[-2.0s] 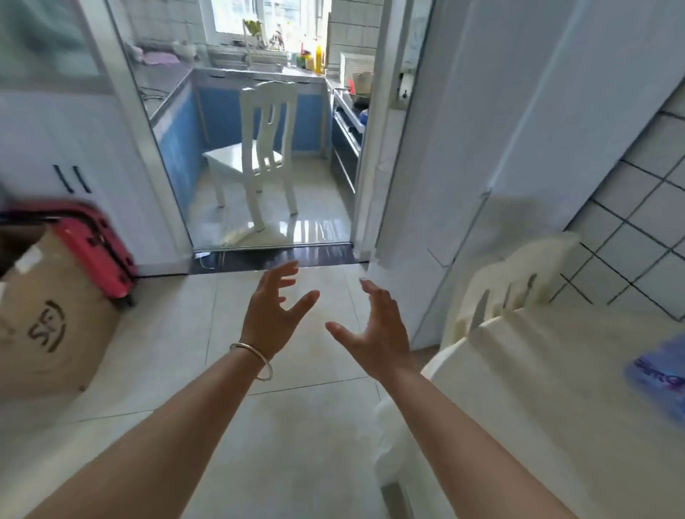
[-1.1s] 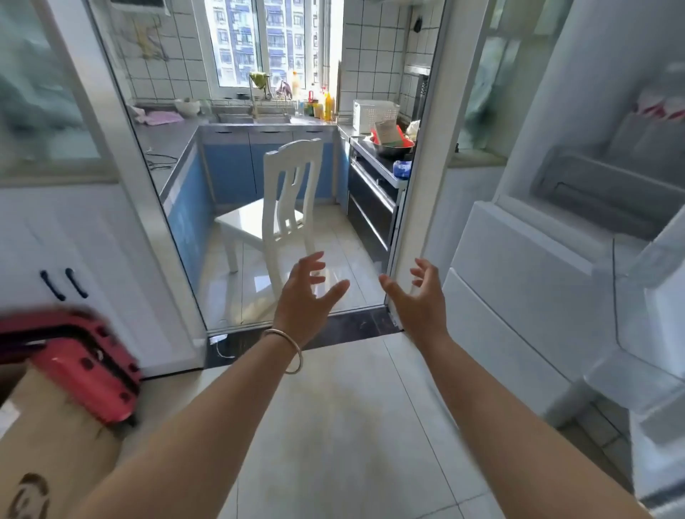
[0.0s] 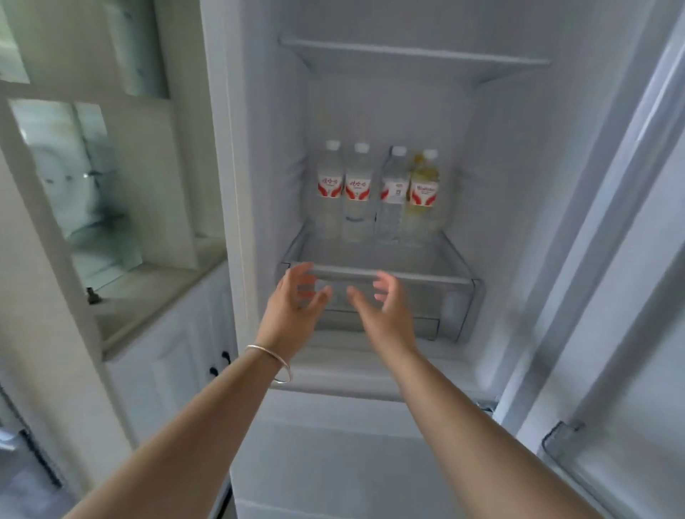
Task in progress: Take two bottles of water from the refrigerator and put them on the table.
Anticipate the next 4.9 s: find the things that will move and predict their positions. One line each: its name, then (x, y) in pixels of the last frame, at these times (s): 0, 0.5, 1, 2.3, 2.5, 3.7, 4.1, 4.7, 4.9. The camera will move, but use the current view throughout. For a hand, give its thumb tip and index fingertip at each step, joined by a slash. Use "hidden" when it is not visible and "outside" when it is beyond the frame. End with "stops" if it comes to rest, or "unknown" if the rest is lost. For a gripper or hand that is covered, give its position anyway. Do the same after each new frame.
clear water bottle with red and white label: (330, 190) (330, 190) (330, 190) (391, 284) (461, 411) hidden hidden outside outside
clear water bottle with red and white label: (356, 194) (356, 194) (358, 193) (463, 308) (605, 488) hidden hidden outside outside
left hand: (329, 287)/(315, 264) (353, 201)/(341, 192) (345, 186)/(328, 187) (419, 280)/(403, 279) (514, 416)/(482, 403) unknown
right hand: (348, 287)/(375, 272) (351, 211)/(374, 198) (341, 191)/(366, 186) (421, 290)/(460, 298) (542, 443)/(615, 463) unknown

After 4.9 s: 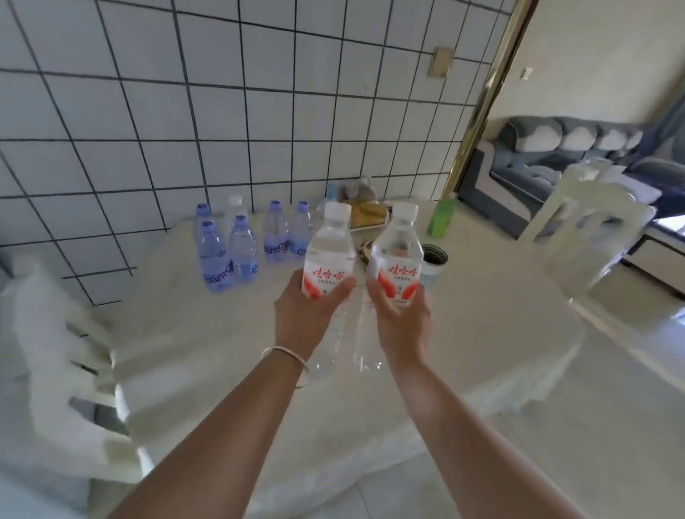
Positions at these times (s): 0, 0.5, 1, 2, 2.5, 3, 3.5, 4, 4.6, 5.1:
clear water bottle with red and white label: (326, 284) (298, 229) (282, 232) (280, 239) (285, 242) (285, 242) hidden hidden hidden hidden
clear water bottle with red and white label: (393, 285) (343, 230) (313, 228) (310, 240) (312, 239) (312, 239) hidden hidden hidden hidden
left hand: (349, 278)/(328, 278) (312, 229)/(297, 230) (297, 241)/(274, 234) (295, 253)/(274, 241) (256, 263)/(225, 255) outside unknown
right hand: (370, 276)/(394, 292) (329, 229)/(345, 235) (296, 242)/(316, 225) (301, 253)/(325, 237) (291, 261)/(300, 232) outside/(180, 462) unknown

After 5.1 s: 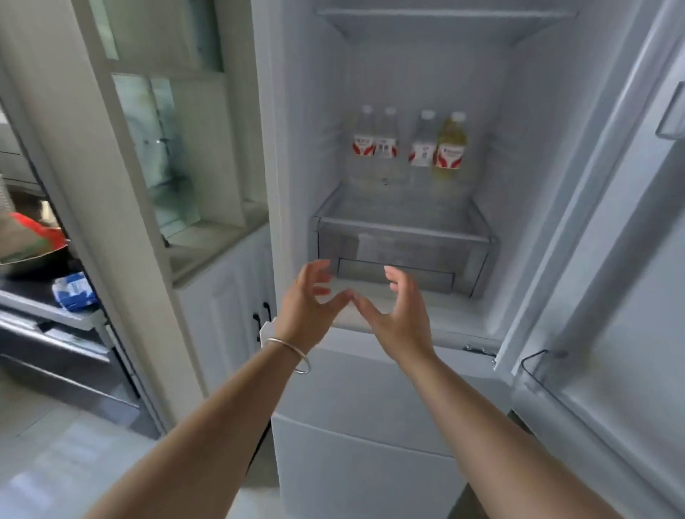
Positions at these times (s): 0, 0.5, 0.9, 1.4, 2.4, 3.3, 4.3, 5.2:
clear water bottle with red and white label: (422, 157) (422, 157) (422, 157) (422, 157) (390, 173) outside hidden outside
clear water bottle with red and white label: (448, 162) (448, 162) (448, 162) (449, 159) (428, 168) hidden hidden outside
left hand: (353, 290)/(332, 263) (390, 196)/(377, 181) (412, 166)/(400, 156) (434, 162)/(423, 155) (404, 165)/(386, 166) outside unknown
right hand: (354, 291)/(385, 264) (410, 186)/(430, 178) (427, 174)/(455, 168) (428, 160)/(437, 157) (407, 167)/(424, 166) unknown

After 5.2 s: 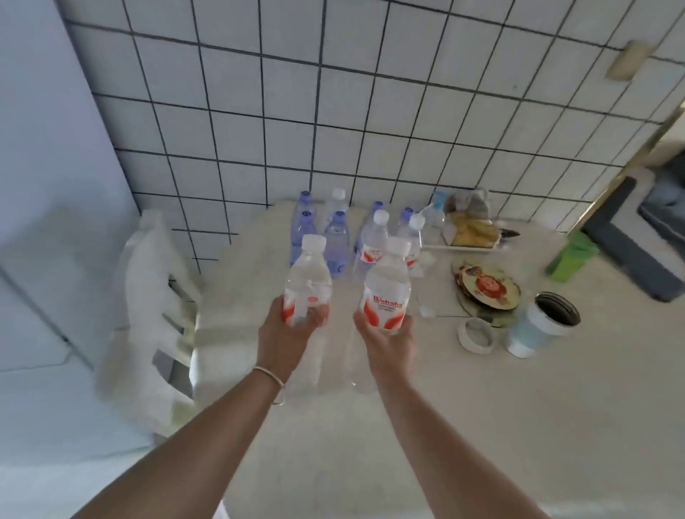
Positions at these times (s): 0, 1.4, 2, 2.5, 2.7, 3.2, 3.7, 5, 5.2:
clear water bottle with red and white label: (306, 310) (301, 257) (306, 264) (306, 264) (306, 264) hidden hidden hidden hidden
clear water bottle with red and white label: (383, 312) (341, 261) (341, 265) (341, 265) (341, 265) hidden hidden hidden hidden
left hand: (323, 304)/(306, 301) (316, 272)/(297, 256) (276, 303)/(244, 284) outside outside unknown
right hand: (356, 311)/(383, 314) (321, 279)/(345, 261) (317, 306)/(331, 280) outside/(213, 457) outside unknown

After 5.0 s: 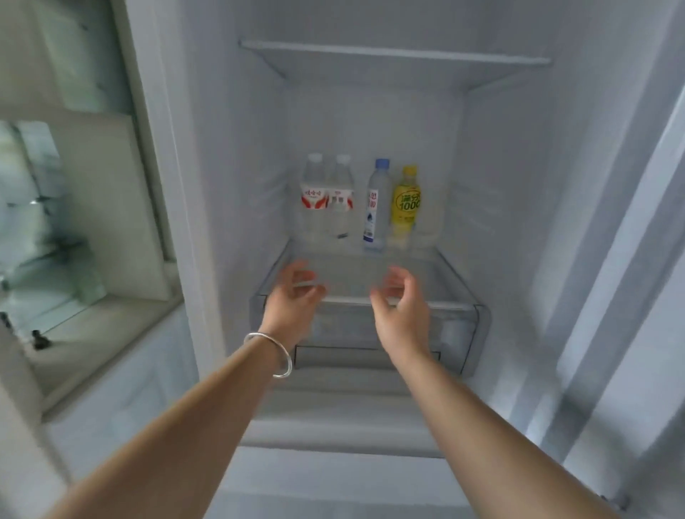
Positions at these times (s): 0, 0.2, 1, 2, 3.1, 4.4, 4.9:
clear water bottle with red and white label: (314, 201) (314, 201) (316, 197) (326, 193) hidden hidden outside
clear water bottle with red and white label: (340, 202) (340, 202) (342, 199) (362, 195) hidden hidden outside
left hand: (322, 285)/(311, 263) (337, 242)/(323, 226) (330, 193)/(315, 200) (341, 183)/(331, 199) unknown
right hand: (372, 286)/(387, 267) (360, 243)/(373, 226) (325, 204)/(352, 194) (341, 201)/(364, 194) unknown

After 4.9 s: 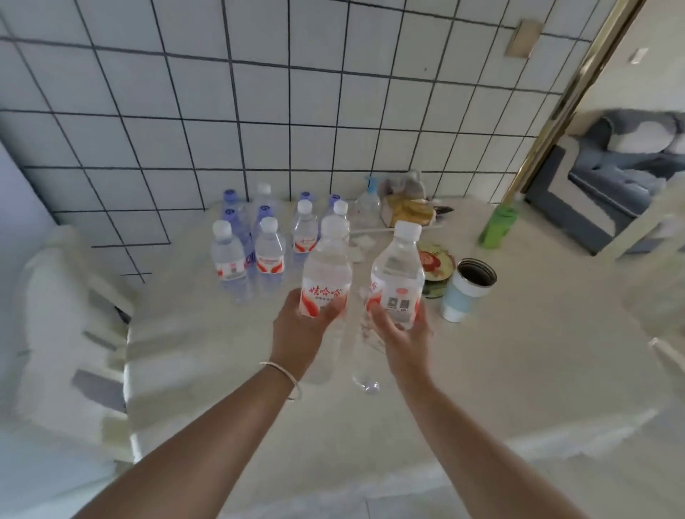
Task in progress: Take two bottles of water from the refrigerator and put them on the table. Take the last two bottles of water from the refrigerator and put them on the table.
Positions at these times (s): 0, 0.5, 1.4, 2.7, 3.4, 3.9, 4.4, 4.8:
clear water bottle with red and white label: (324, 301) (314, 253) (310, 265) hidden hidden hidden hidden hidden
clear water bottle with red and white label: (392, 305) (356, 256) (347, 264) hidden hidden hidden hidden hidden
left hand: (345, 294)/(325, 291) (329, 257)/(311, 250) (329, 273)/(305, 259) unknown
right hand: (368, 303)/(385, 299) (334, 264)/(353, 257) (333, 274)/(350, 260) unknown

